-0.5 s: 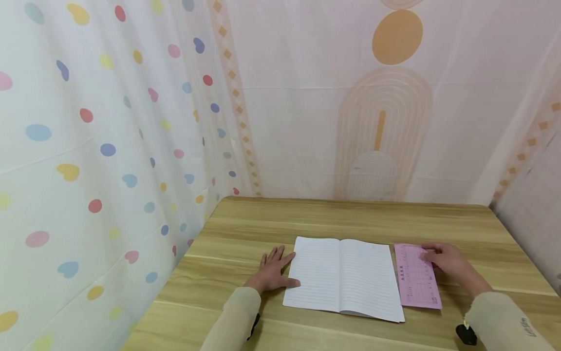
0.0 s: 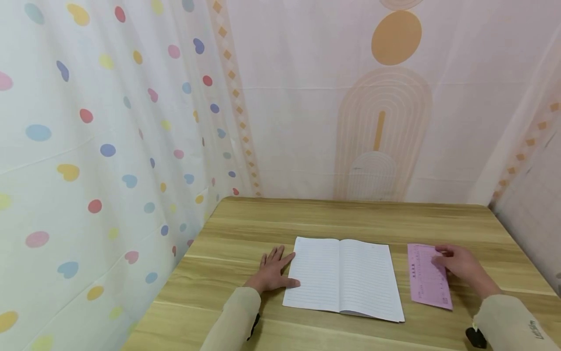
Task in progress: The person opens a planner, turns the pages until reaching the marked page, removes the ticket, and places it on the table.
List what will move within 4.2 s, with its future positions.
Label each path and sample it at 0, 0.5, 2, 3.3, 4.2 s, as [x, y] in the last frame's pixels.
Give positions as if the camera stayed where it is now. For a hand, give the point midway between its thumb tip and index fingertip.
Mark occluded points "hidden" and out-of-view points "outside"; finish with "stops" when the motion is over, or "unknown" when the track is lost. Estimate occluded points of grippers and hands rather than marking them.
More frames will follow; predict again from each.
right hand: [420, 252] [416, 248] [361, 271] [362, 272] unknown

